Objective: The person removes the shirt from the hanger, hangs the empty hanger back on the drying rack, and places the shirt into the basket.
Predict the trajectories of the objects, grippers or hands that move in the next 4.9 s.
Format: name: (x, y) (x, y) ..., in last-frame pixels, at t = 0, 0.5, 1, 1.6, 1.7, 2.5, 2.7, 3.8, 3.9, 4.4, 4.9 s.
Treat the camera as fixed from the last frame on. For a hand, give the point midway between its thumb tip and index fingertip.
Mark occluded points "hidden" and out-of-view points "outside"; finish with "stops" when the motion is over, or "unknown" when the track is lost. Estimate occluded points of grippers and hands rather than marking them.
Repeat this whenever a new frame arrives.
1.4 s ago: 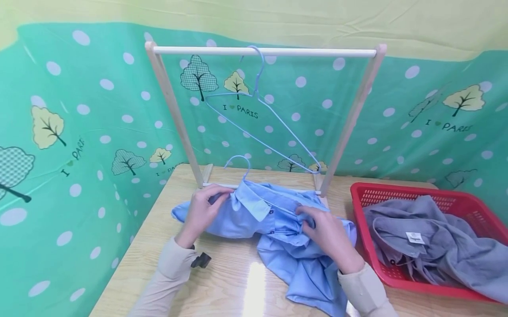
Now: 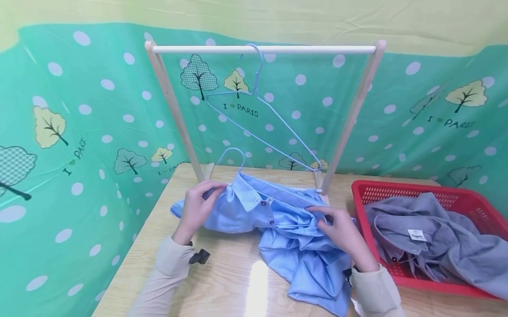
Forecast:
light blue wire hanger: (241, 195) (239, 194) (241, 195) (244, 196) (244, 196) (253, 200) (257, 200) (282, 192) (284, 192) (291, 190) (293, 189)
left hand: (220, 189) (217, 187) (220, 187) (223, 190) (224, 189) (227, 192) (225, 192) (211, 195) (211, 195) (205, 196) (202, 186)
right hand: (312, 218) (312, 217) (308, 220) (307, 210) (306, 209) (309, 207) (312, 205) (343, 198) (345, 198) (355, 196) (356, 195)

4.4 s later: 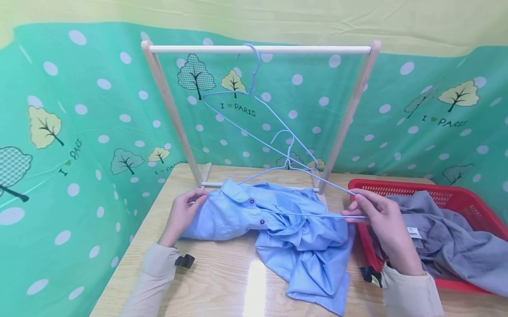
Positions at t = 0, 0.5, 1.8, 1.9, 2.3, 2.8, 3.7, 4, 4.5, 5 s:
light blue wire hanger: (288, 188) (290, 188) (288, 188) (289, 188) (289, 183) (297, 168) (315, 136) (319, 128) (321, 118) (309, 126)
left hand: (203, 196) (199, 186) (178, 129) (180, 130) (182, 133) stops
right hand: (351, 194) (353, 194) (353, 193) (353, 193) (356, 192) (363, 182) (388, 168) (393, 163) (390, 154) (377, 154)

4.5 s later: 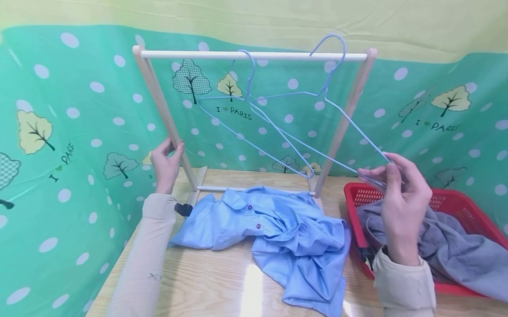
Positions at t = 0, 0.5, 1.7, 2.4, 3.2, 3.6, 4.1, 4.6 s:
light blue wire hanger: (317, 122) (305, 130) stops
right hand: (385, 158) (373, 158) (352, 180) (309, 190) (266, 214) (259, 224) (259, 232) (266, 227)

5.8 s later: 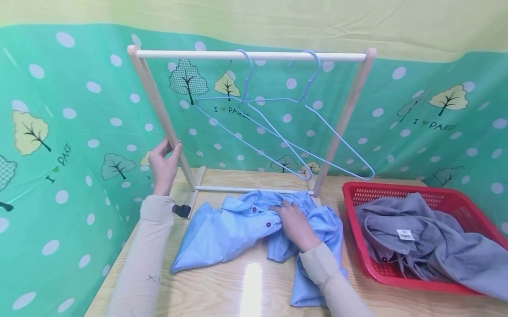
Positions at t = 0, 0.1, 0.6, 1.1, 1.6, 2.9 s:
light blue button-up shirt: (271, 233) (271, 233) (275, 232) (287, 233) (302, 233) (362, 228)
right hand: (273, 213) (274, 211) (282, 202) (301, 200) (323, 201) (406, 201)

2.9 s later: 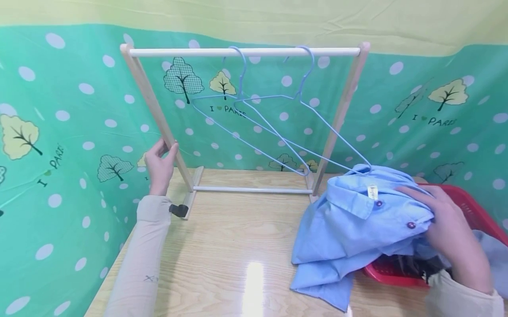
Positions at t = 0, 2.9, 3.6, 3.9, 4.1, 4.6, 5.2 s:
light blue button-up shirt: (361, 227) (393, 230) (399, 230) (399, 230) (399, 230) (402, 229) (408, 229)
right hand: (405, 199) (436, 212) (377, 212) (353, 215) (340, 224) (333, 245) (341, 236)

